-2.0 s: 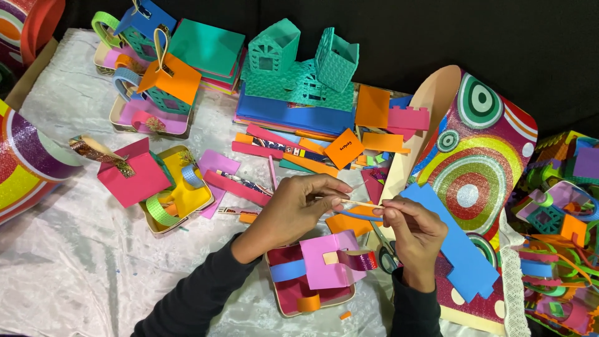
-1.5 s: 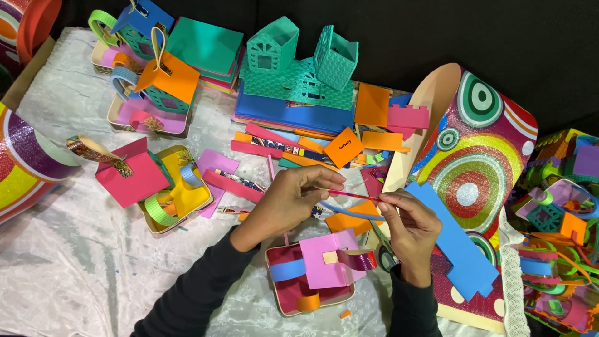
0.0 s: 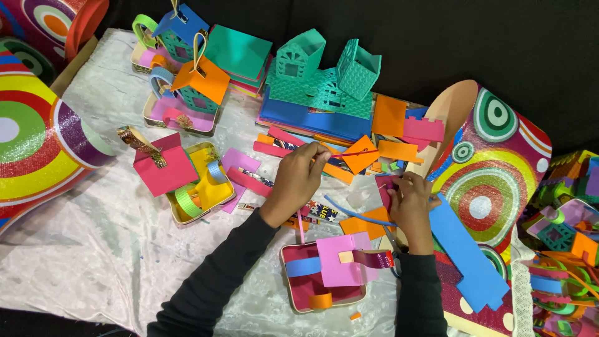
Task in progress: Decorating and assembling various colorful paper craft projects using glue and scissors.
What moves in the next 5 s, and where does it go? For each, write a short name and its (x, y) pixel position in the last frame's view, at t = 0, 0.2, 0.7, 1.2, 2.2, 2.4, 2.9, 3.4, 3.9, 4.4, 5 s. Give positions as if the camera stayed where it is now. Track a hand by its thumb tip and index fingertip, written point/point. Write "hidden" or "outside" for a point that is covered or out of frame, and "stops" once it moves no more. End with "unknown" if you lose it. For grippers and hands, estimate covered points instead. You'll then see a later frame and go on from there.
thin red and cream strip: (352, 154) (355, 164) (368, 194) (300, 156) (287, 159) (289, 160) (303, 142) outside (430, 290) (417, 278) (434, 287)
wide notched blue foam piece: (464, 251) (464, 251) (464, 251) (464, 251) (448, 235) (445, 237) (471, 210) stops
left hand: (328, 154)/(328, 156) (340, 162)/(343, 160) (352, 196)/(363, 186) (280, 155)/(290, 152) (261, 160)/(269, 157) (264, 161)/(269, 159) (276, 154)/(279, 150) outside (402, 322)/(390, 295) (410, 317)/(411, 294) (415, 305)/(417, 294)
right hand: (392, 189)/(395, 183) (397, 191)/(399, 182) (417, 216)/(412, 211) (387, 194)/(387, 185) (449, 237)/(462, 224) (439, 245)/(460, 226) (492, 199)/(509, 188) outside/(450, 328) (432, 288)/(433, 285) (424, 271)/(424, 281) (436, 286)/(436, 283)

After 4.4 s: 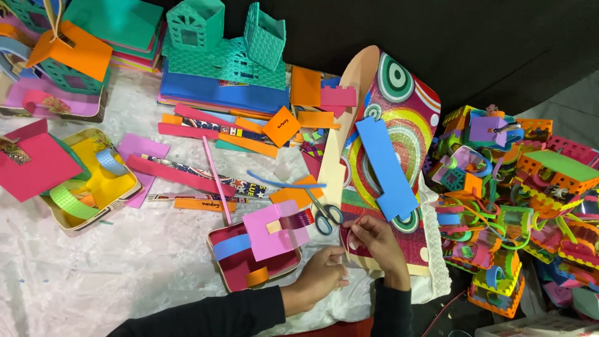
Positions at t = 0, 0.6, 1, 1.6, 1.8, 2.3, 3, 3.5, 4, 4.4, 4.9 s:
thin red and cream strip: (348, 234) (364, 240) (357, 244) (351, 242) (349, 242) (345, 240) (344, 238) (343, 243) stops
left hand: (346, 270)/(345, 251) (348, 258)/(351, 249) (347, 258)/(349, 249) (342, 261)/(345, 250) (340, 259)/(344, 251) (340, 261)/(343, 250) (345, 261)/(344, 251) (346, 259)/(345, 251) (341, 258)/(344, 251) (344, 258)/(345, 253) (344, 254)/(345, 259)
right hand: (353, 227)/(354, 235) (366, 239)/(366, 236) (360, 240)/(360, 237) (353, 241)/(352, 238) (352, 238)/(350, 237) (346, 236)/(345, 233) (345, 237)/(344, 232) (344, 235)/(342, 228) (340, 238)/(340, 230) (340, 239)/(341, 231) (339, 240)/(340, 224)

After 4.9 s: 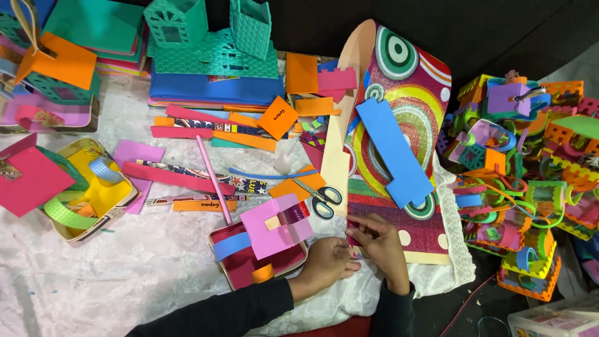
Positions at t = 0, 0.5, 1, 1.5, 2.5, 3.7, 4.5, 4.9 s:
black-handled scissors: (315, 194) (315, 194) (315, 194) (316, 194) (364, 297) (355, 295) (358, 295) (359, 291)
left hand: (353, 246)/(355, 251) (351, 247)/(353, 260) (356, 251)/(355, 269) (356, 252)/(355, 260) (356, 257)/(355, 264) (354, 252)/(347, 261) (354, 256)/(351, 263) (356, 259)/(351, 267)
right hand: (347, 232)/(347, 215) (347, 232)/(348, 215) (346, 231)/(347, 215) (325, 206)/(329, 191) (371, 300)/(355, 321) (359, 303)/(352, 319) (361, 300)/(353, 322) (364, 296)/(354, 317)

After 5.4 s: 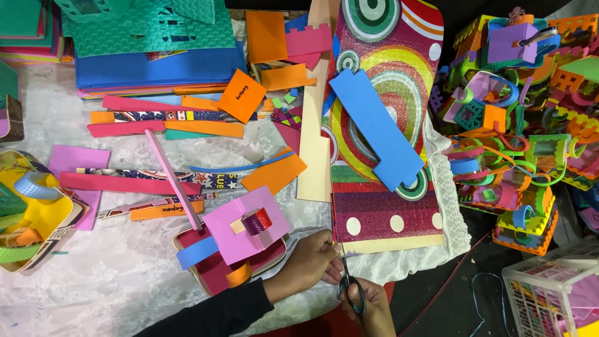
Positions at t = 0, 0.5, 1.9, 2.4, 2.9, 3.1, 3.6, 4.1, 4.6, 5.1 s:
thin red and cream strip: (333, 219) (333, 220) (324, 209) (324, 208) (325, 210) stops
right hand: (352, 282)/(342, 300) (351, 275)/(342, 292) (353, 288)/(345, 304) (353, 287)/(343, 299) (355, 281)/(344, 297) (354, 278)/(343, 292) (358, 282)/(349, 295) (363, 278)/(352, 294) (359, 276)/(351, 286) (354, 276)/(345, 292)

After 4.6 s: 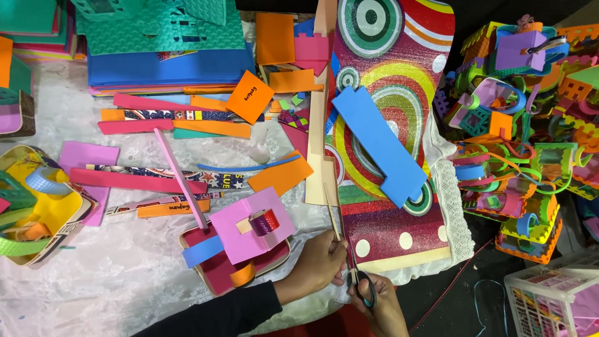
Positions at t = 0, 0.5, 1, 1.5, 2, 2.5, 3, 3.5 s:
black-handled scissors: (356, 269) (355, 269) (354, 265) (354, 262) (353, 261) (353, 258) (403, 276) (331, 203)
right hand: (361, 280)/(353, 289) (357, 279)/(347, 295) (358, 273)/(351, 293) (358, 269)/(359, 292) (357, 267)/(360, 295) (357, 264)/(368, 288) (392, 294)/(400, 298) (323, 212)/(339, 218)

